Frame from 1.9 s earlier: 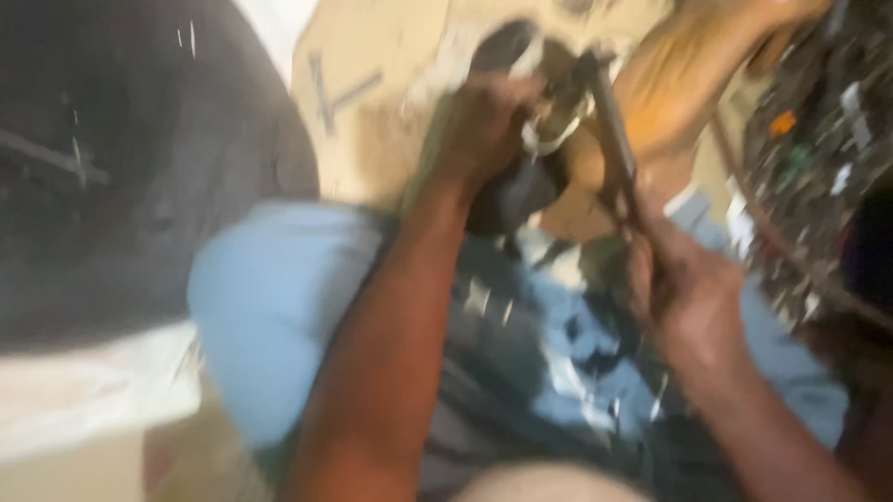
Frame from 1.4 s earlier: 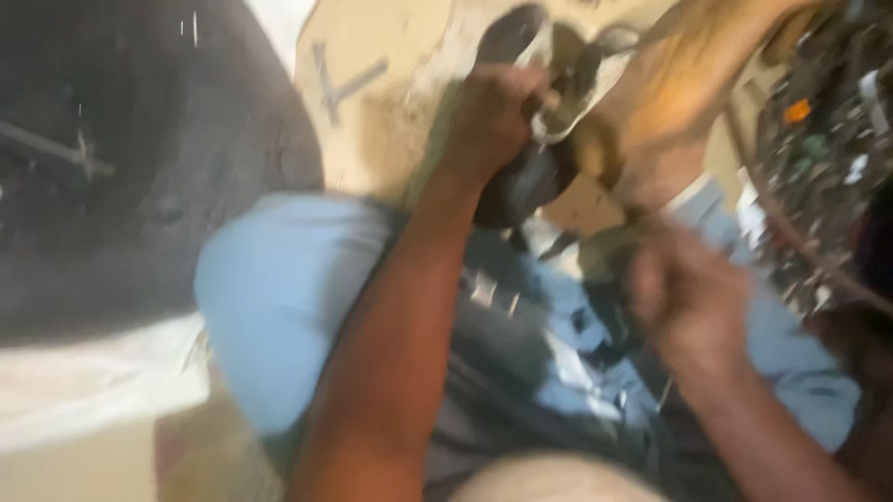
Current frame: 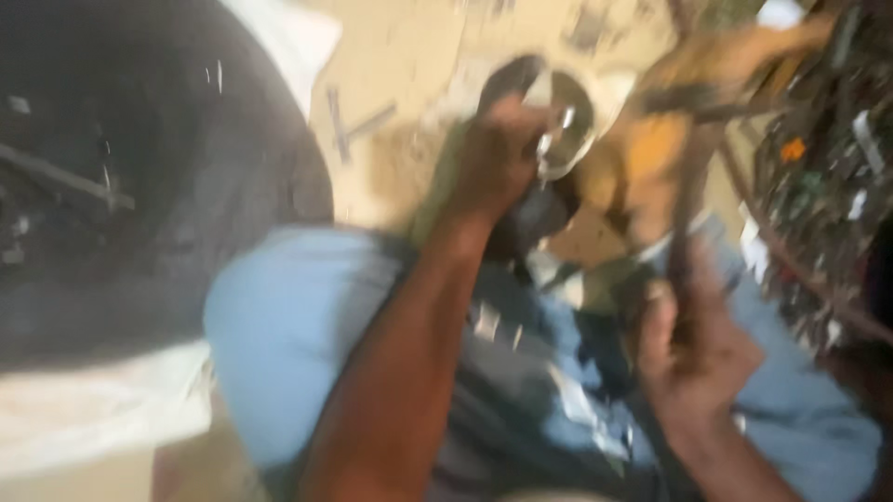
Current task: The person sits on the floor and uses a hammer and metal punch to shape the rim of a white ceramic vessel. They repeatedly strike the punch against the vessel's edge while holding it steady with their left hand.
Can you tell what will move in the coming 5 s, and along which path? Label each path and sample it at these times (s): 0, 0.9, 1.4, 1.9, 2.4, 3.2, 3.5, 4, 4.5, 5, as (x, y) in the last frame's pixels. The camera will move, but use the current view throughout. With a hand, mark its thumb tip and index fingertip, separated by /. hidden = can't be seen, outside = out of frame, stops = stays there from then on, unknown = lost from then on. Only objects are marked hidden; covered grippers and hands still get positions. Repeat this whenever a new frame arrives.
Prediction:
metal hammer with dark handle: (687, 195) (588, 191) (642, 189) (741, 149) (718, 163) (691, 151) (606, 159) (651, 143) (605, 157) (590, 184)
dark metal punch: (565, 117) hidden hidden (564, 100) (559, 102) (551, 98) (550, 98) (551, 94) hidden hidden
left hand: (540, 96)/(558, 91) (557, 129)/(550, 121) (543, 134)/(545, 130) (536, 137)/(545, 122) (529, 128)/(537, 123) (533, 120)/(538, 120) (537, 118)/(543, 112) (535, 125)/(539, 122) (552, 128)/(539, 129) (541, 125)/(541, 121)
right hand: (660, 276)/(706, 225) (636, 290)/(650, 232) (646, 293)/(659, 237) (660, 271)/(689, 220) (660, 276)/(702, 216) (649, 269)/(657, 210) (649, 268)/(659, 206) (645, 263)/(653, 201) (641, 272)/(653, 220) (634, 284)/(646, 231)

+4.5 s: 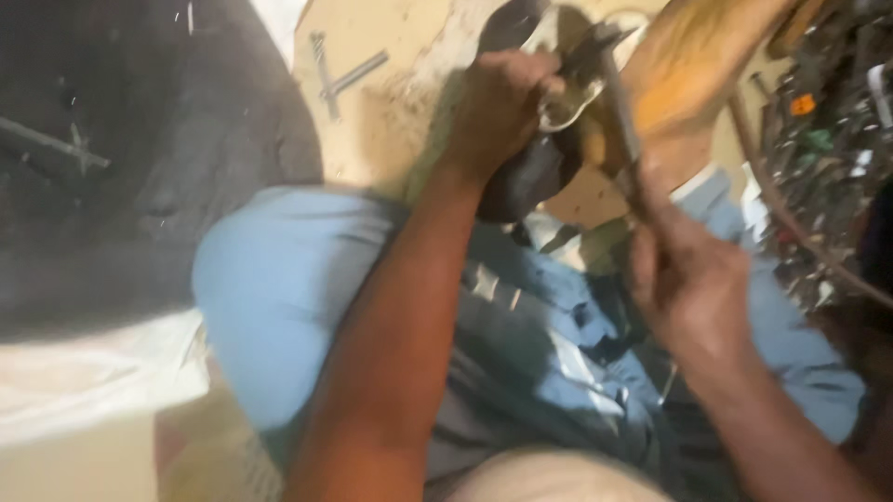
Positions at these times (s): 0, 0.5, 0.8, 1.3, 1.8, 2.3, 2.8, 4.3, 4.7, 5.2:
metal hammer with dark handle: (622, 125) (605, 154) (622, 155) (611, 159) (659, 268) (599, 371) (640, 380) (622, 325) (647, 334) (718, 308)
dark metal punch: hidden hidden hidden hidden (457, 56) hidden hidden (474, 216) stops
silver metal punch: (324, 74) (324, 74) (324, 74) (324, 74) (324, 74) (324, 74) (324, 74) hidden hidden (579, 135)
left hand: (565, 97)/(552, 97) (554, 94)/(554, 89) (567, 88)/(561, 84) (548, 84)/(553, 98) (489, 35)/(494, 32) (554, 74)/(553, 68) (556, 87)/(559, 80) (420, 150)/(413, 148) (407, 72)/(400, 75) (496, 79)/(478, 55)
right hand: (653, 246)/(669, 192) (644, 258)/(661, 204) (653, 256)/(667, 201) (643, 257)/(653, 196) (655, 346)/(684, 298) (621, 446)/(634, 410) (643, 473)/(664, 426) (636, 417)/(649, 379) (665, 424)/(675, 378) (721, 408)/(724, 346)

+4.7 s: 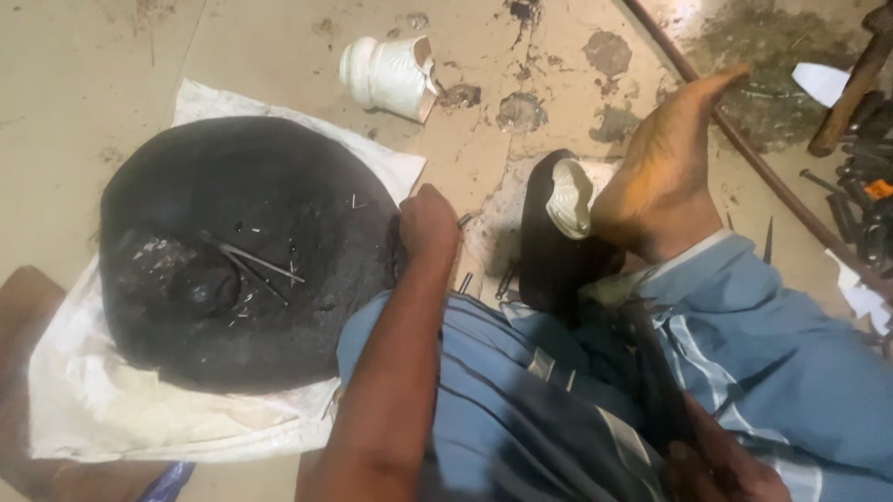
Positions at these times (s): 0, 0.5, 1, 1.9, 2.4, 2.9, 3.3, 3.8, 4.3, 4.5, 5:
metal hammer with dark handle: (656, 365) (688, 328) (638, 242) (605, 212) (623, 208) (621, 215) (577, 233) (580, 227) (636, 206) (602, 212) (577, 231)
silver metal punch: hidden (477, 211) (531, 186) (545, 177) (538, 179) (542, 188) (538, 186) (537, 183) (531, 178) (537, 177) (538, 182)
left hand: (437, 195)/(436, 197) (482, 191)/(474, 180) (536, 189)/(534, 177) (535, 180)/(543, 169) (523, 184)/(536, 177) (526, 183)/(538, 172) (537, 182)/(535, 182) (535, 188)/(545, 178) (525, 173)/(529, 166) (533, 182)/(532, 172) (534, 182)/(538, 176)
right hand: (684, 449)/(691, 406) (705, 415)/(704, 362) (639, 326)/(665, 277) (605, 289)/(612, 253) (614, 292)/(629, 255) (616, 287)/(627, 248) (599, 302)/(594, 259) (602, 305)/(602, 260) (617, 295)/(648, 258) (605, 293)/(623, 255) (595, 304)/(593, 259)

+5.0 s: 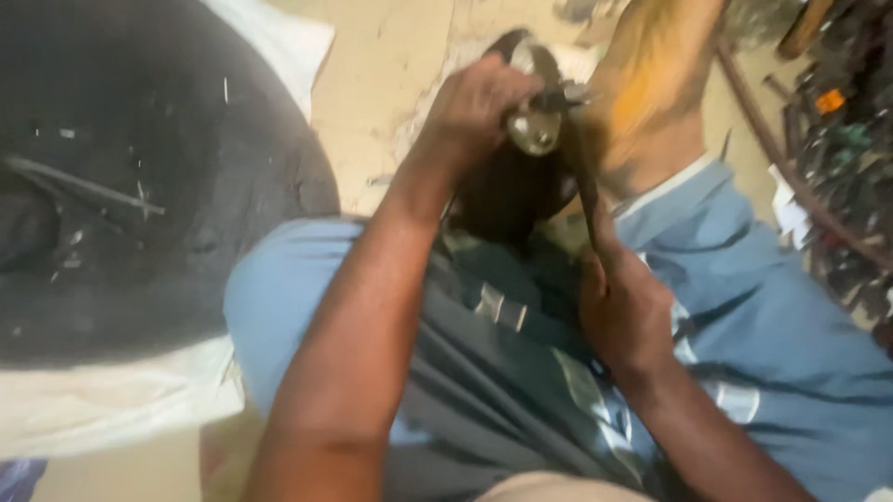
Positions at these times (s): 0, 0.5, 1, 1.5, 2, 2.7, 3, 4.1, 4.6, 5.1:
metal hammer with dark handle: (586, 174) (586, 177) (592, 156) (622, 141) (632, 117) (776, 249) (776, 256) (805, 178) (696, 201) (722, 219)
silver metal punch: (534, 100) (536, 103) (538, 81) (532, 101) (534, 81) (510, 93) (521, 100) (504, 87) (534, 103) (519, 111)
left hand: (519, 101)/(532, 91) (521, 119)/(526, 119) (505, 120)/(518, 120) (513, 132)/(508, 133) (521, 105)/(518, 103) (519, 113)/(510, 71) (521, 109)/(516, 76) (510, 113)/(512, 97) (529, 122)/(528, 102) (521, 122)/(523, 106)
right hand: (599, 270)/(608, 214) (599, 268)/(610, 208) (612, 264)/(609, 206) (623, 260)/(633, 211) (628, 237)/(649, 184) (715, 365)/(769, 311) (721, 369)/(779, 312) (742, 335)/(811, 267) (683, 319)/(724, 251) (703, 331)/(747, 266)

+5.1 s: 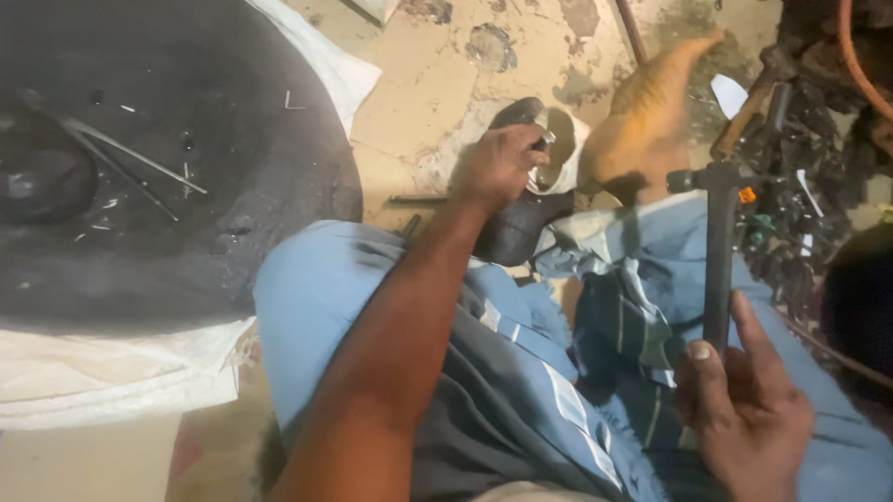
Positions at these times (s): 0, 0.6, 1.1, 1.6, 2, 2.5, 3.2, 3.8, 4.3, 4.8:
metal hammer with dark handle: (719, 251) (649, 199) (660, 187) (603, 195) (629, 195) (594, 206) (685, 163) (736, 176) (650, 172) (627, 175)
silver metal punch: (544, 139) (554, 141) (561, 143) (548, 148) (550, 158) (543, 162) (551, 109) (563, 136) (563, 140) (559, 133)
right hand: (698, 344)/(735, 292) (652, 291)/(672, 243) (648, 269)/(676, 223) (623, 281)/(636, 222) (633, 268)/(644, 218) (617, 288)/(625, 234) (665, 273)/(692, 231) (667, 279)/(703, 241) (635, 271)/(659, 229) (624, 265)/(638, 225)

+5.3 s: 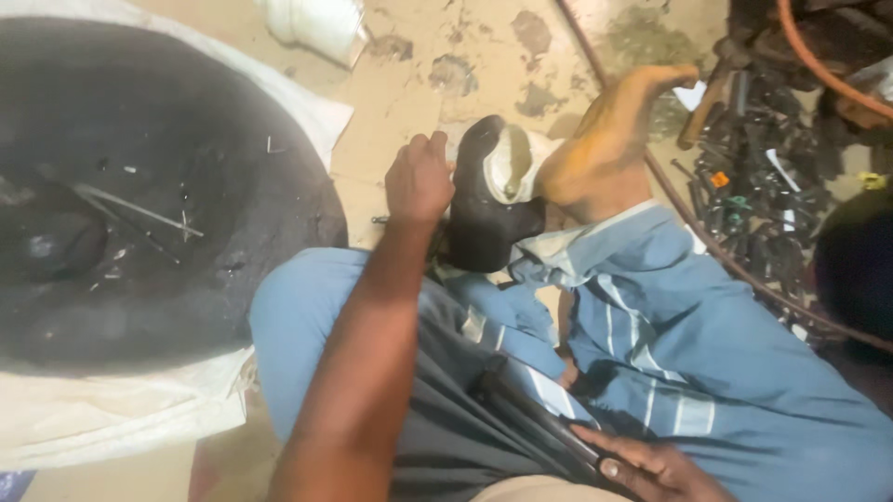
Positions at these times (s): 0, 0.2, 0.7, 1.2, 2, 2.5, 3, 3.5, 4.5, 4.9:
metal hammer with dark handle: (537, 416) (576, 461) outside hidden hidden hidden hidden hidden hidden hidden
white embossed vessel: (520, 165) (520, 165) (564, 155) (714, 429) (664, 457) (652, 469) (660, 487) (663, 491) (672, 498) (630, 439)
left hand: (445, 168)/(439, 150) (501, 164)/(488, 104) (614, 172)/(603, 121) outside outside/(838, 495) outside outside outside outside/(887, 455) outside/(781, 416)
right hand: (606, 463)/(578, 429) (635, 483)/(602, 447) (803, 224)/(803, 154) outside outside (820, 483)/(782, 409) outside/(765, 417) outside/(754, 420) outside/(776, 436) (794, 492)/(767, 404)

